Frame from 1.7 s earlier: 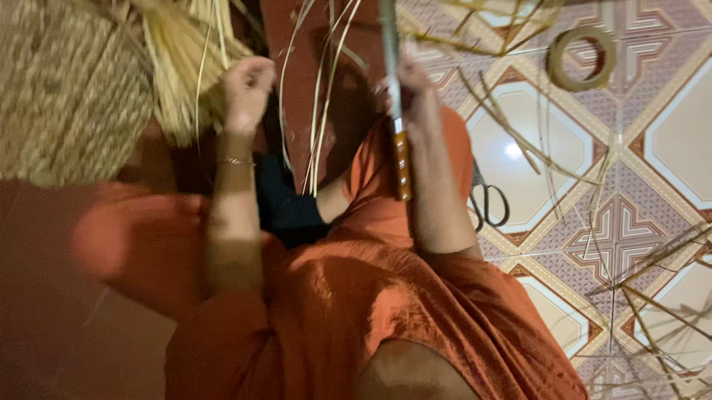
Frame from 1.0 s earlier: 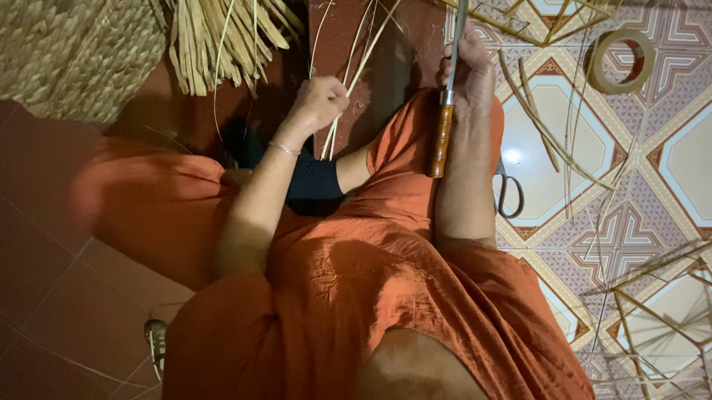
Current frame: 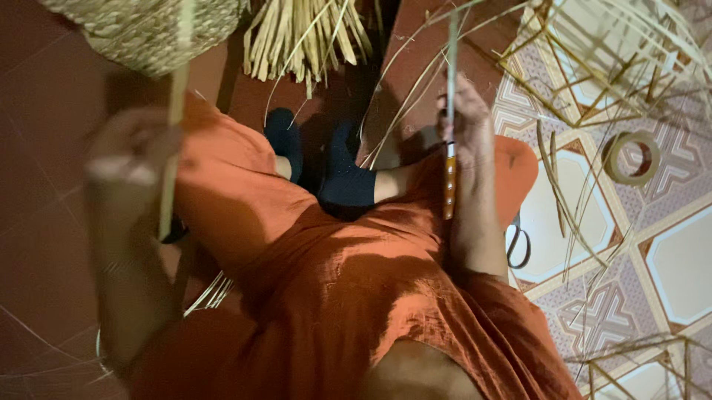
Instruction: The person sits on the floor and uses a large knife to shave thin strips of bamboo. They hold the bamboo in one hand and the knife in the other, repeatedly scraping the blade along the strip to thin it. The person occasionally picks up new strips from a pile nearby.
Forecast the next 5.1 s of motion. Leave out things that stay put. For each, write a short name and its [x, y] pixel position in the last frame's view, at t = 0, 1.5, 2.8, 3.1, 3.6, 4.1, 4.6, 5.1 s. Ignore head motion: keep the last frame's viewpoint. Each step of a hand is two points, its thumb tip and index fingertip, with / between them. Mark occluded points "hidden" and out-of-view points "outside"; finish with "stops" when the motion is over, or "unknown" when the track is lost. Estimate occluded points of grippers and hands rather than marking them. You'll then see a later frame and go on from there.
large knife with wooden handle: [451, 111] [381, 86] [407, 79] [413, 82] [457, 79] [488, 81] [503, 82] [422, 82]
thin pale bamboo strip: [179, 78] [424, 40] [438, 30] [443, 32] [432, 44] [462, 39] [462, 34] [388, 57]
left hand: [175, 131]/[176, 126] [328, 95]/[333, 95] [355, 51]/[352, 44] [350, 58]/[346, 59] [328, 68]/[326, 70] [294, 64]/[296, 67] [268, 60]/[270, 55] [354, 62]/[353, 60]
right hand: [453, 92]/[449, 67] [389, 79]/[392, 65] [415, 45]/[421, 39] [423, 52]/[425, 35] [471, 44]/[476, 39] [506, 42]/[513, 38] [532, 40]/[537, 40] [431, 61]/[436, 44]

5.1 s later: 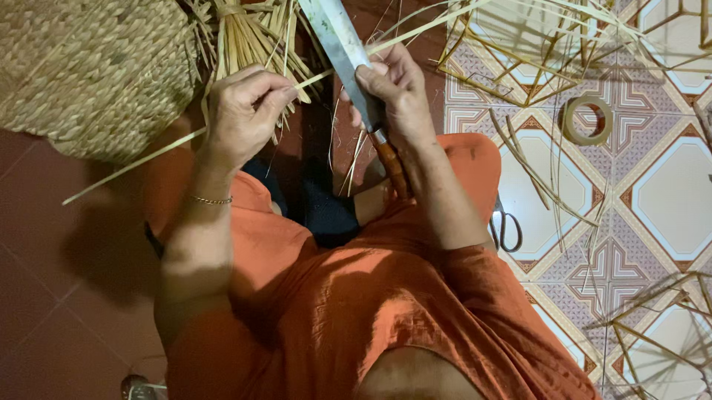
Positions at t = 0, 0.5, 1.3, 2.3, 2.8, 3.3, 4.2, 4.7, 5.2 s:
large knife with wooden handle: [359, 91] [386, 85] [480, 72] [476, 76] [327, 110] [318, 120] [382, 91] [419, 86] [340, 104]
thin pale bamboo strip: [320, 77] [335, 71] [310, 49] [393, 67] [381, 52] [368, 51] [399, 41] [376, 56] [379, 51]
left hand: [293, 88]/[292, 86] [275, 96]/[274, 98] [230, 92]/[234, 96] [260, 106]/[266, 106] [303, 112]/[297, 119] [303, 109]/[308, 113] [279, 115]/[282, 117] [243, 101]/[249, 106] [299, 86]/[296, 84]
right hand: [361, 71]/[362, 55] [391, 59]/[392, 46] [504, 18]/[506, 22] [493, 18]/[494, 2] [334, 102]/[327, 80] [326, 112]/[321, 95] [383, 69]/[385, 54] [424, 46]/[431, 39] [342, 81]/[345, 70]

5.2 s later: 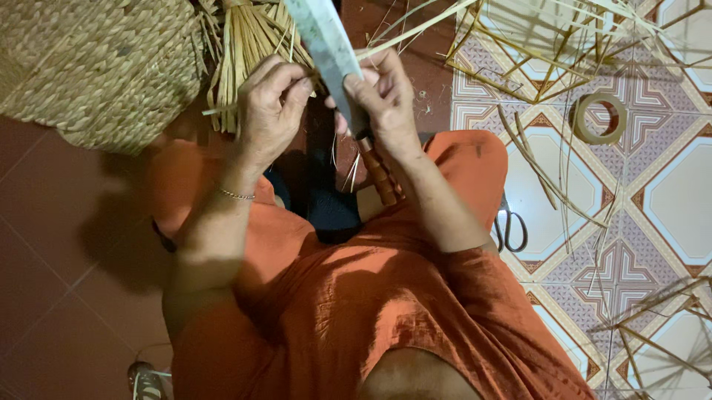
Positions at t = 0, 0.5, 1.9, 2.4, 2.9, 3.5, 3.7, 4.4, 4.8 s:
large knife with wooden handle: [348, 98] [381, 89] [348, 94] [368, 89] [387, 86] [375, 91] [342, 101] [389, 89] [378, 93]
thin pale bamboo strip: [389, 43] [398, 38] [394, 53] [396, 46] [408, 39] [383, 32] [381, 50] [410, 45] [403, 49]
left hand: [307, 80]/[305, 77] [285, 89]/[281, 90] [313, 86]/[307, 82] [310, 89]/[305, 88] [301, 90]/[300, 90] [303, 93]/[302, 93] [314, 96]/[311, 94] [303, 104]/[299, 101] [301, 106]/[299, 109]
right hand: [351, 75]/[354, 63] [385, 62]/[388, 46] [352, 81]/[351, 62] [372, 70]/[369, 56] [386, 58]/[383, 48] [376, 69]/[375, 54] [348, 88]/[347, 75] [394, 63]/[391, 53] [376, 72]/[374, 65]

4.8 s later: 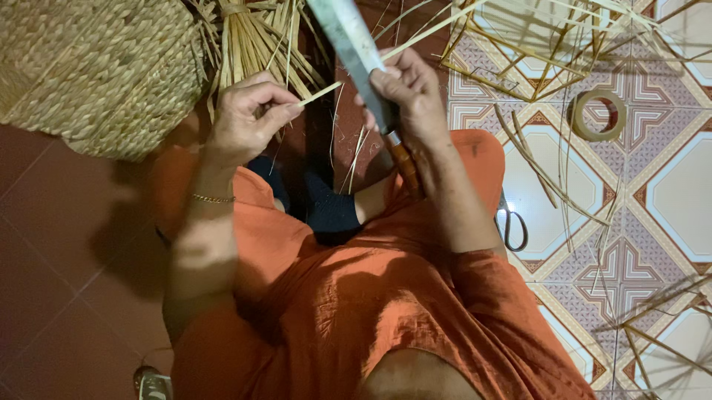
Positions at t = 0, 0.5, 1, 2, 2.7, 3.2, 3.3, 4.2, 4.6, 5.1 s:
large knife with wooden handle: [376, 93] [431, 80] [490, 78] [378, 93] [383, 92] [336, 108] [346, 102] [376, 89] [354, 107] [357, 117]
thin pale bamboo strip: [400, 49] [396, 60] [343, 37] [386, 27] [402, 34] [392, 39] [395, 38] [405, 24] [407, 15] [380, 17]
left hand: [299, 107]/[297, 110] [285, 112]/[283, 109] [267, 91]/[264, 97] [311, 100]/[316, 102] [314, 109]/[319, 111] [318, 108]/[317, 123] [318, 110]/[309, 120] [313, 109]/[317, 109] [327, 108]/[323, 108] [330, 109]/[331, 103]
right hand: [373, 72]/[372, 65] [438, 45]/[438, 43] [506, 26]/[506, 20] [380, 85]/[379, 50] [380, 68]/[376, 55] [344, 102]/[339, 88] [352, 94]/[347, 83] [374, 73]/[375, 57] [355, 94]/[353, 80] [355, 97]/[353, 75]

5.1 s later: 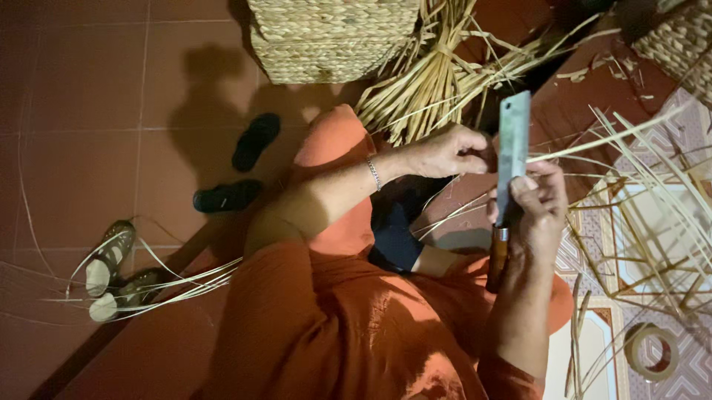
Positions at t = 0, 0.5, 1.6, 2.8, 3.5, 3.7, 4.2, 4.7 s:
large knife with wooden handle: [506, 193] [481, 180] [521, 173] [550, 182] [500, 168] [529, 177] [582, 201] [507, 175]
thin pale bamboo strip: [590, 146] [587, 136] [591, 149] [611, 157] [605, 169] [612, 168] [648, 181] [599, 172]
left hand: [486, 171]/[488, 167] [472, 159]/[481, 150] [454, 162]/[459, 162] [441, 132]/[445, 128] [481, 143]/[479, 143] [482, 149]/[481, 148] [456, 128]/[456, 127] [478, 146]/[464, 142]
right hand: [519, 180]/[530, 164] [488, 177]/[494, 162] [531, 167]/[542, 157] [567, 167]/[579, 161] [515, 164]/[521, 154] [546, 170]/[553, 159] [611, 181]/[620, 182] [520, 171]/[527, 159]

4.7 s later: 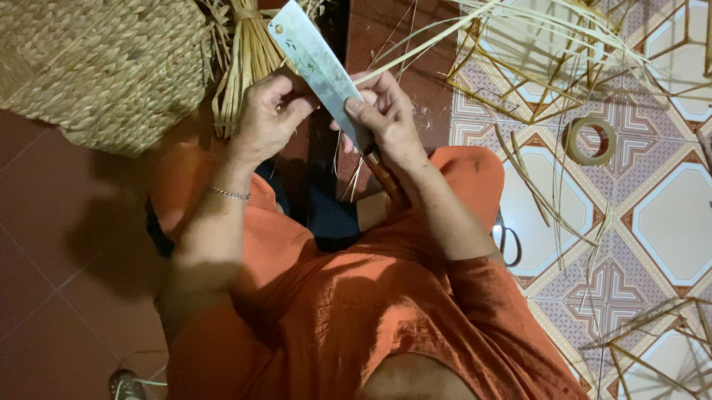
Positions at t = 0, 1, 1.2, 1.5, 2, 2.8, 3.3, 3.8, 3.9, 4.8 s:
large knife with wooden handle: [345, 111] [396, 93] [364, 103] [396, 97] [465, 92] [386, 158] [388, 161] [392, 152] [390, 156] [420, 147]
thin pale bamboo strip: [406, 56] [423, 50] [411, 62] [424, 54] [435, 63] [496, 46] [591, 57] [551, 39] hidden hidden
thin pale bamboo strip: [374, 115] [374, 115] [374, 115] [374, 115] [374, 115] [374, 115] [374, 115] [374, 115] [374, 115] [353, 141]
left hand: [313, 100]/[298, 105] [294, 102]/[293, 97] [307, 104]/[306, 104] [290, 109]/[287, 110] [270, 114]/[269, 112] [381, 48]/[387, 46] [531, 33]/[535, 34] outside/[494, 1] outside [353, 170]/[343, 169]
right hand: [351, 100]/[351, 85] [402, 72]/[407, 64] [370, 92]/[371, 78] [402, 78]/[406, 62] [480, 61]/[488, 58] [385, 134]/[376, 121] [389, 128]/[384, 110] [393, 125]/[396, 98] [393, 126]/[396, 100] [422, 120]/[419, 105]

